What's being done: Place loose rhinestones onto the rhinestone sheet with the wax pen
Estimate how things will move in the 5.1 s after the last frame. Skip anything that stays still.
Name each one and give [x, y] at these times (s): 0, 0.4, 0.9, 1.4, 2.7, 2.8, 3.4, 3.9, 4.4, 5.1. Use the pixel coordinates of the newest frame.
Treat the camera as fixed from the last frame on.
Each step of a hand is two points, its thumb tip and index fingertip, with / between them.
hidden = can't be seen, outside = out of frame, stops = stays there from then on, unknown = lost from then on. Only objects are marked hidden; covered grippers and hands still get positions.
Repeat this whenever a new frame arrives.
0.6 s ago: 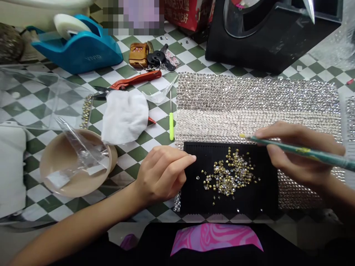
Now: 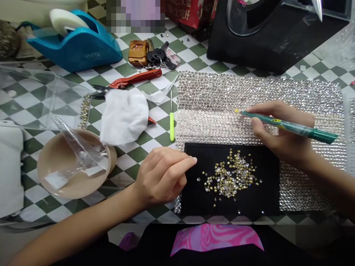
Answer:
green wax pen with yellow tip: [287, 126] [297, 170] [297, 171] [300, 169] [297, 126] [294, 123] [303, 169] [302, 171] [294, 122] [302, 173]
right hand: [252, 120]/[248, 115] [260, 160]/[252, 160] [256, 162]/[248, 162] [263, 159]/[253, 157] [261, 124]/[256, 116] [259, 120]/[254, 114] [269, 158]/[261, 155] [268, 162]/[261, 160] [261, 121]/[257, 114] [268, 166]/[260, 164]

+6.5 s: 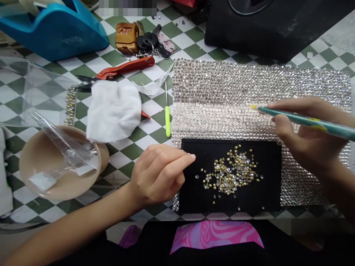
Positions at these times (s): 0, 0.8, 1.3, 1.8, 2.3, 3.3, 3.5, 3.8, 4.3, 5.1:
green wax pen with yellow tip: [313, 123] [305, 178] [324, 120] [311, 118] [305, 175] [317, 112] [310, 113] [315, 148] [309, 176] [319, 114]
right hand: [271, 123]/[269, 112] [268, 167]/[259, 165] [279, 118]/[276, 107] [274, 116]/[269, 107] [267, 164]/[257, 161] [277, 114]/[273, 102] [273, 114]/[268, 104] [277, 144]/[272, 136] [273, 166]/[267, 164] [279, 114]/[276, 105]

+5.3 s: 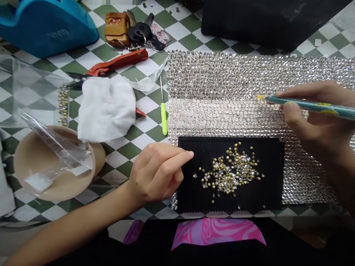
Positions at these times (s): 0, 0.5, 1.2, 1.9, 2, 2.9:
green wax pen with yellow tip: [323, 108] [322, 134] [321, 178] [336, 116] [334, 109] [332, 111]
left hand: [176, 158]/[192, 157] [173, 158]/[191, 158] [174, 157]/[192, 158] [175, 159]/[193, 160] [174, 158]/[193, 160] [123, 108]/[133, 93]

